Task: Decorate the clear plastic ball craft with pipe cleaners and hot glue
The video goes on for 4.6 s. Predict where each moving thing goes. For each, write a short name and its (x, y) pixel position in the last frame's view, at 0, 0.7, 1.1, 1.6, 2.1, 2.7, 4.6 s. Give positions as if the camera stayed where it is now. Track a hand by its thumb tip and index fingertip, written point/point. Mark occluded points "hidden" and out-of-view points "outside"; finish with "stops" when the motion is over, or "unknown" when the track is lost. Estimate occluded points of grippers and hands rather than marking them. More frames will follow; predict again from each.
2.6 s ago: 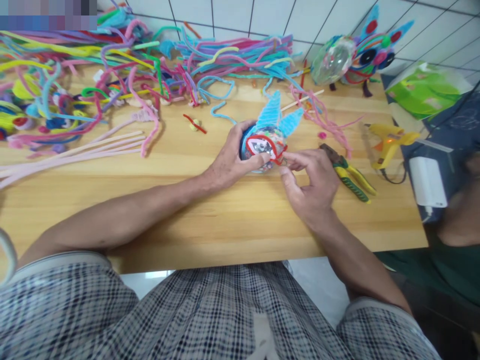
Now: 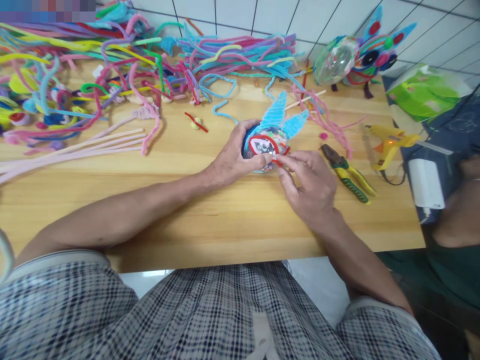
right hand: (281, 169)/(271, 157) (281, 170)/(273, 156) (279, 172)/(270, 157) (282, 170)/(277, 156) (275, 174)/(270, 152) (278, 171)/(270, 155) (277, 160)/(284, 160)

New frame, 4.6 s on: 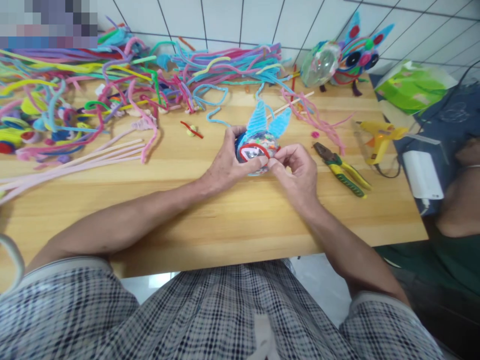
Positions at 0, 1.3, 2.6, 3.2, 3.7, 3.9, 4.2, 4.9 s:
left hand: (263, 166)/(246, 132) (261, 160)/(252, 134) (262, 159)/(246, 137) (262, 162)/(249, 137) (263, 166)/(250, 136) (264, 171)/(250, 138) (265, 173)/(250, 137) (268, 179)/(254, 137)
right hand: (268, 161)/(275, 160) (267, 158)/(275, 158) (271, 159)/(276, 157) (288, 162)/(289, 163) (387, 165)/(409, 158) (376, 164)/(408, 157) (373, 159)/(400, 152) (360, 142)/(369, 144)

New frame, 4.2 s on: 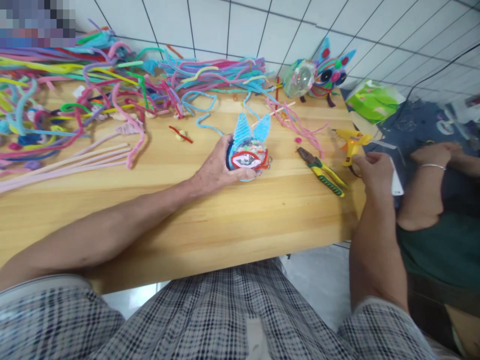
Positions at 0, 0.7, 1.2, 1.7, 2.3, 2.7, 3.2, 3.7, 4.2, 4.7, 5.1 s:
yellow hot glue gun: (353, 142) (353, 138) (311, 170) (293, 171) (292, 171) (293, 171) (293, 172) (297, 172) (375, 138) (359, 152) (359, 152)
right hand: (349, 162)/(370, 156) (337, 147)/(345, 149) (299, 180)/(300, 175) (292, 180)/(297, 184) (290, 180)/(300, 186) (291, 181)/(299, 186) (290, 182)/(297, 185) (291, 182)/(296, 181) (353, 147)/(358, 149) unknown

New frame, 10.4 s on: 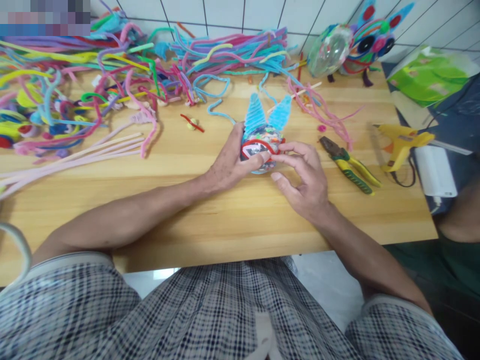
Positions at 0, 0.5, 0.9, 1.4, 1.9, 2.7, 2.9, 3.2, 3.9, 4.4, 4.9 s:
left hand: (268, 157)/(260, 130) (268, 156)/(260, 131) (270, 155)/(259, 130) (271, 157)/(261, 131) (270, 155)/(260, 128) (260, 159)/(261, 126) (261, 160)/(264, 125) (258, 153)/(264, 126) (266, 159)/(264, 126) (272, 164)/(265, 124) unknown
right hand: (271, 174)/(268, 157) (272, 174)/(266, 158) (271, 174)/(270, 156) (272, 174)/(270, 157) (269, 176)/(271, 151) (272, 175)/(268, 149) (272, 174)/(271, 147) (273, 173)/(273, 146) (272, 173)/(271, 147) stops

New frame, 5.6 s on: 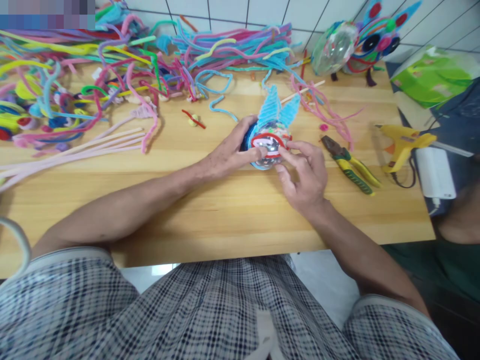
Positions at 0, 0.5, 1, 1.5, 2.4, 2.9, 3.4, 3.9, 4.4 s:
left hand: (265, 157)/(266, 123) (270, 159)/(265, 124) (268, 156)/(266, 122) (269, 155)/(265, 122) (266, 159)/(259, 108) (266, 152)/(259, 117) (261, 143)/(255, 114) (264, 149)/(255, 116) (271, 155)/(258, 116)
right hand: (277, 166)/(273, 147) (279, 165)/(273, 150) (275, 169)/(278, 146) (274, 169)/(271, 148) (272, 172)/(280, 143) (269, 176)/(272, 151) (277, 166)/(280, 164) (274, 161)/(276, 167) (420, 133)/(398, 145)

